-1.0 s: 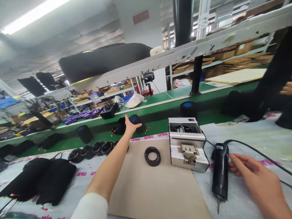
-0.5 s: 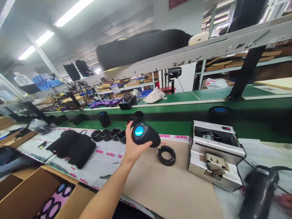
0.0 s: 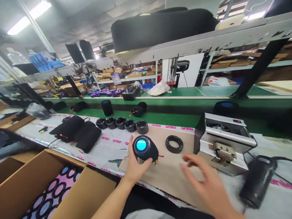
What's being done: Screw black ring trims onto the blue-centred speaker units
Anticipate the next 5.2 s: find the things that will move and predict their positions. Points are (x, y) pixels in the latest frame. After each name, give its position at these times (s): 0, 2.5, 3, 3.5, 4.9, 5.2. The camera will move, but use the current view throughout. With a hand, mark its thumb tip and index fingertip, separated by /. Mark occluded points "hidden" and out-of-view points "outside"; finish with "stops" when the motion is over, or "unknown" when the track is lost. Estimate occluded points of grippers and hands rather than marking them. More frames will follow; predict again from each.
black speaker with blue centre: (145, 148) hidden (96, 134) stops
black speaker with blue centre: (107, 108) hidden hidden (125, 147) (154, 165) (160, 174)
black ring trim: (174, 144) (174, 144) (174, 144) (174, 143) (186, 170) (185, 164)

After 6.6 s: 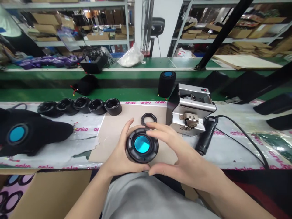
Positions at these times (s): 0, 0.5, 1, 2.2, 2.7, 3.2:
black speaker with blue centre: (141, 146) (145, 147) (145, 152) hidden hidden (174, 147)
black ring trim: (142, 145) (146, 145) (146, 152) hidden hidden (185, 148)
black corded electric screwdriver: (206, 135) (206, 135) (206, 135) (211, 140) (277, 173) hidden
left hand: (151, 169)/(132, 118) (157, 168)/(135, 121) (155, 180)/(136, 126) unknown
right hand: (147, 167)/(144, 135) (147, 163)/(151, 129) (149, 168)/(145, 133) (199, 140)/(211, 127) (291, 150)/(254, 145) outside

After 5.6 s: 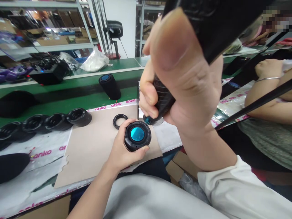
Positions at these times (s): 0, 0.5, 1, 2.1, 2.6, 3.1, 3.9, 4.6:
black speaker with blue centre: (137, 136) (138, 136) (137, 136) (135, 134) (132, 141) (136, 136) stops
black ring trim: (138, 134) (138, 134) (137, 135) (135, 133) (132, 139) (136, 134) stops
black corded electric screwdriver: hidden (166, 55) (209, 61) hidden hidden hidden (169, 83) hidden
left hand: (146, 144)/(135, 120) (147, 144)/(135, 121) (146, 145)/(135, 121) (147, 143)/(135, 120) (147, 144)/(138, 130) (146, 145)/(134, 122) (147, 146)/(134, 120) (148, 147)/(126, 113)

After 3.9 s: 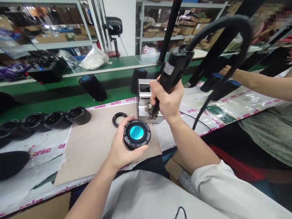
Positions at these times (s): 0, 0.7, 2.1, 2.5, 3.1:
black speaker with blue centre: (137, 134) (137, 134) (135, 136) (5, 64) hidden
black corded electric screwdriver: (169, 79) hidden (143, 101) (163, 124) (172, 136)
left hand: (146, 144)/(133, 118) (147, 144)/(126, 110) (143, 157)/(123, 120) (20, 55)/outside unknown

